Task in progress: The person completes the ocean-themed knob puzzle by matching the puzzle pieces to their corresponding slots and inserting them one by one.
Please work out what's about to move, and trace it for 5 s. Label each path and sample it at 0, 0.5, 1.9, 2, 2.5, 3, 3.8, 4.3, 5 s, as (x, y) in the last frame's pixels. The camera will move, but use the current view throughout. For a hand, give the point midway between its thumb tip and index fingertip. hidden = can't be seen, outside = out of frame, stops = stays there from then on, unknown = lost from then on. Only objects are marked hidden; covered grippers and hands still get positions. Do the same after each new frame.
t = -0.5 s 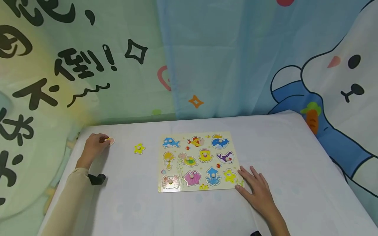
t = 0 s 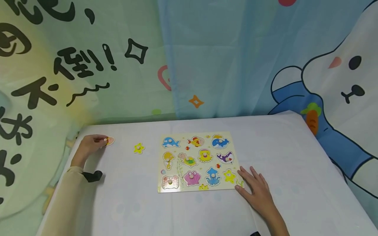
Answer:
orange and red fish puzzle piece: (107, 141) (107, 141) (194, 143) stops
left hand: (118, 139) (117, 140) (200, 141) (202, 142) (206, 141) (207, 141) (207, 141) (206, 142) (164, 139)

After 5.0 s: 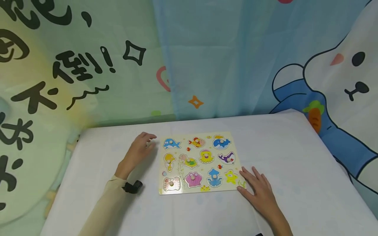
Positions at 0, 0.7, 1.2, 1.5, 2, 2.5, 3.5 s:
yellow starfish puzzle piece: (140, 150) (140, 150) (156, 149) (184, 161) (223, 176) (233, 177) (232, 179)
left hand: (165, 140) (149, 149) (166, 149) (191, 159) (230, 173) (241, 174) (242, 173)

